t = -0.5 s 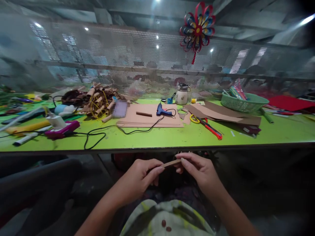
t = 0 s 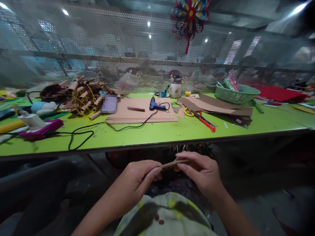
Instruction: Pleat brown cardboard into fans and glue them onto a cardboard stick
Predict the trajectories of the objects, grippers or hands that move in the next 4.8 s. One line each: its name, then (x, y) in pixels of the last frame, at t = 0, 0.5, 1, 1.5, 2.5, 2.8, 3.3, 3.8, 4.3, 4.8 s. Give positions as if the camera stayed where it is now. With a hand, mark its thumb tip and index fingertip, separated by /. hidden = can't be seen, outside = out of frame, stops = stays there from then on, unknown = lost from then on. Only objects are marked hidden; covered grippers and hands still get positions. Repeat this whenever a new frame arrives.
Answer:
pleated brown cardboard piece: (173, 164) (171, 157) (170, 159) (172, 162) (169, 161) (167, 159) (163, 157) (163, 164) (165, 166) (166, 164)
left hand: (161, 171)/(164, 176) (164, 159)/(167, 164) (160, 157)/(162, 161) (163, 162)/(165, 167) (164, 156)/(162, 165) (169, 164)/(167, 159) (165, 169)/(159, 154) (160, 161)/(161, 161) (160, 159)/(158, 166) (168, 167)/(169, 164)
right hand: (180, 167)/(177, 157) (177, 160)/(175, 147) (178, 167)/(177, 145) (177, 157)/(175, 150) (173, 161)/(171, 147) (172, 156)/(171, 152) (171, 149)/(171, 148) (169, 153)/(169, 154) (169, 157)/(167, 158) (175, 151)/(172, 156)

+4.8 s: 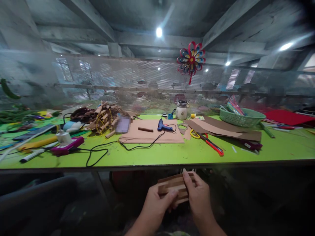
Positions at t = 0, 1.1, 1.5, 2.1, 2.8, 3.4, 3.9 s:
pleated brown cardboard piece: (175, 187) (173, 186) (168, 188) (167, 184) (164, 183) (162, 185) (157, 181)
left hand: (178, 190)/(178, 189) (169, 202)/(167, 208) (158, 176)/(163, 182) (159, 174)/(160, 180) (158, 175)/(161, 179) (158, 179)/(159, 177) (153, 176)/(154, 174)
right hand: (183, 173)/(181, 180) (183, 168)/(181, 173) (177, 171)/(175, 179) (167, 185)/(168, 187) (177, 182)/(172, 194) (203, 137)/(202, 142) (204, 142)/(204, 140)

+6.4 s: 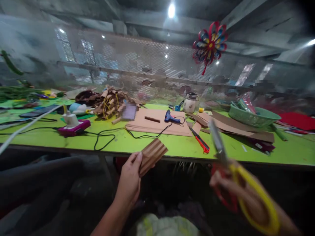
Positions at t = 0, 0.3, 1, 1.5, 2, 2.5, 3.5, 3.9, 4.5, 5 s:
pleated brown cardboard piece: (152, 156) (158, 160) (174, 165) (176, 163) stops
scissors with red and yellow handles: (238, 148) (194, 205) (191, 203) stops
left hand: (146, 155)/(147, 154) (152, 158)/(152, 157) (167, 161)/(167, 159) (169, 160)/(169, 160) stops

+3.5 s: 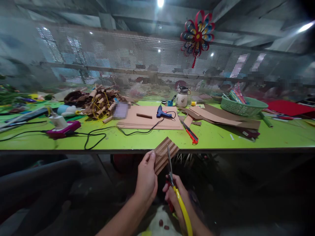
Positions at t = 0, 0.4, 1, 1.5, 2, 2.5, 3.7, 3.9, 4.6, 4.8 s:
pleated brown cardboard piece: (164, 155) (164, 155) (163, 155) (163, 154) (167, 160) (167, 160) (168, 162) (168, 163) (165, 165) (164, 166)
scissors with red and yellow handles: (174, 187) (174, 187) (174, 187) (174, 187) (176, 185) (176, 184) (176, 182) (176, 182) (177, 182) (182, 178)
left hand: (158, 153)/(158, 151) (158, 153)/(158, 152) (158, 153)/(157, 152) (157, 153)/(157, 153) (162, 158)/(163, 159) (162, 158)/(163, 158) (163, 161)/(163, 161) stops
right hand: (168, 185)/(166, 177) (168, 184)/(166, 178) (169, 185)/(166, 179) (168, 185)/(166, 179) (171, 182)/(168, 177) (171, 181)/(168, 177) (171, 180)/(169, 174) (170, 179)/(169, 175) (171, 180)/(169, 174) (176, 174)/(175, 169)

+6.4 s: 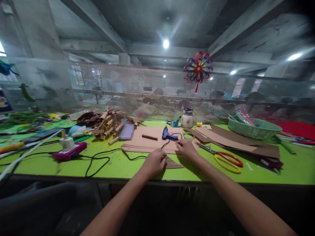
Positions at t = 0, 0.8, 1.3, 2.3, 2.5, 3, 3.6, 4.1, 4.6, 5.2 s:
pleated brown cardboard piece: (150, 137) (147, 138) (163, 162) outside outside outside outside outside outside outside
left hand: (166, 158)/(167, 161) (164, 155)/(165, 158) (163, 162)/(165, 155) outside outside outside outside outside outside outside
right hand: (177, 143)/(175, 144) (153, 140)/(153, 140) (173, 170)/(171, 172) unknown

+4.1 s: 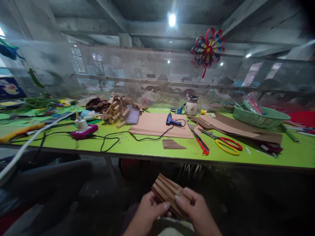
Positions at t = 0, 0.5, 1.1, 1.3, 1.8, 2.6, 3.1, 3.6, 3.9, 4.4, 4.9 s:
pleated brown cardboard piece: (171, 195) (170, 194) (173, 197) (172, 193) (176, 199) (170, 185) (170, 183) (172, 182) (177, 181) (167, 169) (171, 179)
left hand: (171, 205)/(174, 196) (172, 207)/(172, 202) (175, 204)/(175, 200) (175, 206)/(173, 202) (172, 197)/(177, 203) (168, 191)/(171, 192) (166, 188)/(172, 191) (169, 188)/(174, 190) (160, 180)/(159, 178) (169, 182)/(167, 167) (168, 174)/(171, 170)
right hand: (179, 195)/(176, 200) (181, 185)/(178, 192) (172, 185)/(174, 191) (171, 179)/(175, 187) (169, 176)/(171, 181) (182, 180)/(185, 188) (190, 170)/(186, 183) (190, 178)/(187, 188) (190, 180)/(197, 193) (164, 200)/(159, 185) (183, 175)/(184, 183)

